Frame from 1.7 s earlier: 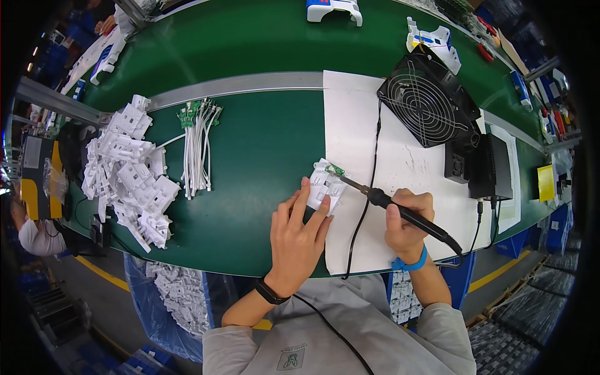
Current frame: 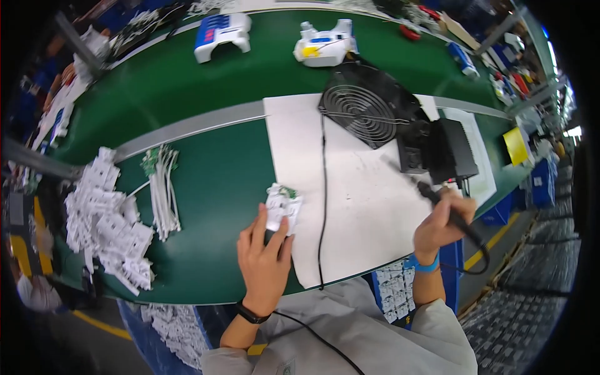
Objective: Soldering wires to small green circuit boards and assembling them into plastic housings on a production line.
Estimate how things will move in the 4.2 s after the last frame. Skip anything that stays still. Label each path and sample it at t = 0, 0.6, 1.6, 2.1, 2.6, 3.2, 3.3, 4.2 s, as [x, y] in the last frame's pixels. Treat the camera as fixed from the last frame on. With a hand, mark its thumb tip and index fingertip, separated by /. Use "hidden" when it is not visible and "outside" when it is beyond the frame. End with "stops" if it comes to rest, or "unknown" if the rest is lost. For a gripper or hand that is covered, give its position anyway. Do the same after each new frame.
black soldering iron: [435, 198] [460, 148] [437, 137] stops
white plastic housing with wired board: [282, 209] [284, 208] [277, 205] [235, 132] [231, 137] stops
white plastic housing: hidden hidden hidden hidden hidden [129, 264] [129, 264] [107, 259]
left hand: [286, 240]/[285, 222] [288, 239]/[286, 223] [285, 232]/[274, 205] [237, 149]/[205, 126] [150, 174]/[139, 170] [163, 257]/[119, 243] [164, 257]/[123, 241] [134, 247]/[95, 229]
right hand: [444, 199]/[447, 200] [465, 138]/[464, 143] [432, 141]/[438, 134] [417, 166]/[418, 162] [300, 247]/[303, 244] [172, 163]/[154, 154] [178, 161]/[162, 155] [159, 139]/[159, 126]

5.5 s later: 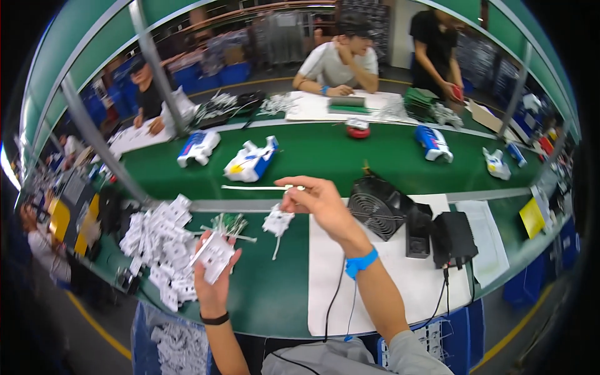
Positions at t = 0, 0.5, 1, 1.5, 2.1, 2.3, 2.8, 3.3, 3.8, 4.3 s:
white plastic housing: [214, 256] [223, 248] [230, 256] [244, 268] [239, 279] [232, 281] [245, 274] [250, 263] [241, 256] [232, 248]
small green circuit board with white wire: [272, 188] [306, 188] [299, 187] [262, 235] [250, 256] [249, 259] hidden hidden hidden hidden
left hand: [194, 260]/[206, 232] [192, 250]/[216, 231] [199, 247]/[226, 241] [218, 244]/[253, 240] [207, 253]/[248, 251] [209, 257]/[237, 246] [217, 252]/[245, 247] [243, 248]/[239, 235] [233, 241]/[229, 234] [231, 239]/[230, 238]
right hand: [289, 190]/[278, 184] [321, 170]/[314, 170] [294, 194]/[280, 182] [265, 240]/[262, 230] [246, 263]/[244, 254] [243, 266]/[245, 256] [269, 267]/[271, 256] [267, 253]/[265, 239] [265, 252]/[268, 241] [257, 258]/[256, 247]

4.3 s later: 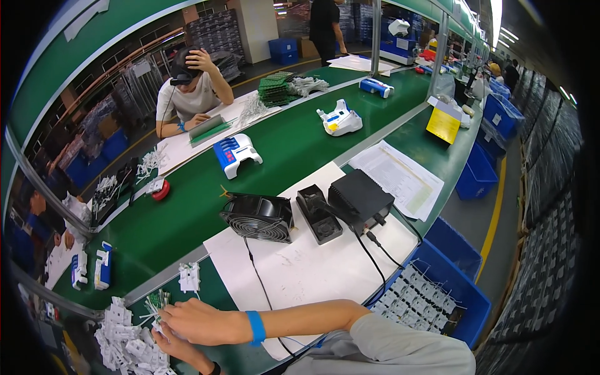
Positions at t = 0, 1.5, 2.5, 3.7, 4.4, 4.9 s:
white plastic housing: [165, 328] [180, 328] [192, 324] [193, 314] [198, 314] [199, 313]
small green circuit board with white wire: hidden [201, 338] [206, 332] [210, 328] [214, 327] [215, 325]
left hand: [159, 321]/[160, 320] [176, 323]/[171, 317] [184, 319]/[171, 315] [193, 316]/[171, 304] [188, 316]/[174, 307] [309, 353]/[333, 322]
right hand: [181, 329]/[174, 320] [179, 319]/[174, 308] [184, 311]/[188, 310] [188, 299]/[190, 298] stops

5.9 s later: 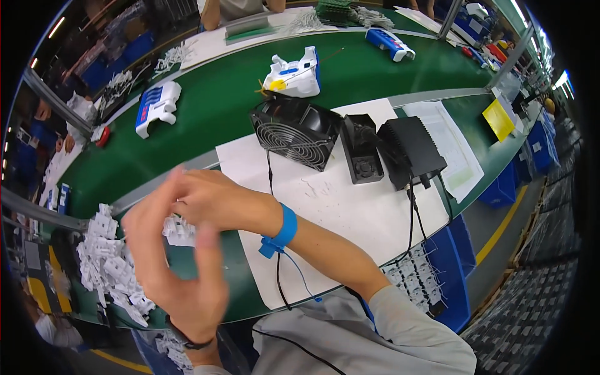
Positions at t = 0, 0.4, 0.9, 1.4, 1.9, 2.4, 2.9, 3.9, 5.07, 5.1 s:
black soldering iron: [375, 141] [375, 141] [375, 141] [380, 148] [382, 147] [334, 218] [288, 212] [286, 213] [283, 222] [284, 222]
white plastic housing: [180, 231] [175, 249] [222, 237] [241, 220] [245, 223] [243, 219] [243, 217] [241, 216] [236, 220] [237, 219]
small green circuit board with white wire: [199, 263] [199, 266] [224, 243] [244, 221] [249, 219] [248, 213] [247, 211] [246, 210] [245, 215] [245, 215]
left hand: [204, 230]/[174, 178] [182, 245]/[165, 227] [223, 233]/[216, 219] [242, 220]/[230, 193] [253, 231]/[239, 199] [249, 230]/[238, 198] [249, 232]/[249, 217] [247, 233]/[247, 215] [241, 232]/[232, 210] [241, 232]/[232, 211]
right hand: [174, 213]/[170, 206] [170, 232]/[174, 226] [285, 202]/[295, 190] [356, 154]/[372, 147] [368, 136]/[373, 141] [344, 208]/[352, 213] [293, 209]/[302, 207] [289, 212]/[298, 209] [283, 222]/[294, 218] [283, 221]/[293, 218]

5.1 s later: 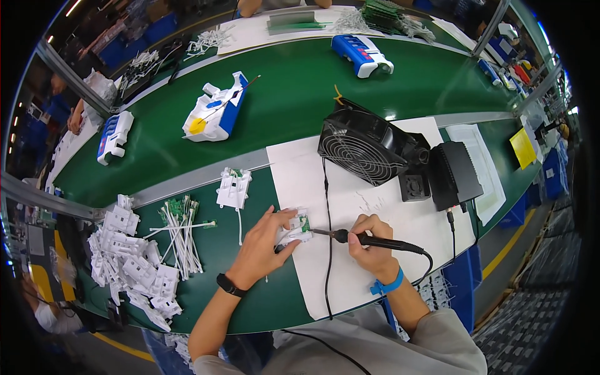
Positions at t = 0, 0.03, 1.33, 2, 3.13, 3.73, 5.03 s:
black soldering iron: [359, 239] [359, 239] [370, 233] [357, 244] [349, 239] [352, 238] [366, 246]
small green circuit board with white wire: [303, 224] [303, 224] [306, 218] [310, 213] hidden [310, 212] [311, 214]
left hand: [295, 240]/[291, 218] [295, 240]/[291, 218] [302, 238]/[298, 225] [311, 252]/[305, 232] unknown
right hand: [346, 235]/[357, 232] [345, 234]/[357, 232] [355, 226]/[367, 227] [350, 233]/[362, 234] [348, 230]/[360, 232] [351, 230]/[365, 232] [368, 234]/[377, 234]

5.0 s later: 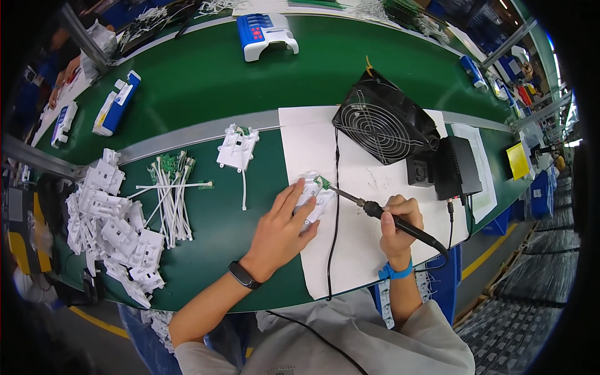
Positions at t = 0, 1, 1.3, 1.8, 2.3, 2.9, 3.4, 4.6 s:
black soldering iron: [388, 217] [398, 219] [466, 203] [453, 155] [446, 157] stops
white plastic housing: [314, 196] [316, 195] [313, 195] [314, 199] [319, 207] [280, 168] stops
small green circuit board with white wire: [322, 183] [324, 182] [321, 183] [321, 184] [330, 189] [297, 187] stops
left hand: [311, 220]/[311, 200] [314, 221]/[314, 200] [310, 222]/[310, 201] [311, 220]/[310, 200] [319, 223]/[318, 201] [266, 179]/[245, 153] [186, 184]/[184, 183] [154, 248]/[129, 249]
right hand: [380, 209]/[388, 211] [401, 210]/[406, 218] [469, 192]/[465, 202] [437, 141]/[440, 144] [434, 143]/[436, 137] [410, 197]/[408, 187] [288, 265]/[283, 254] [297, 263]/[299, 269]

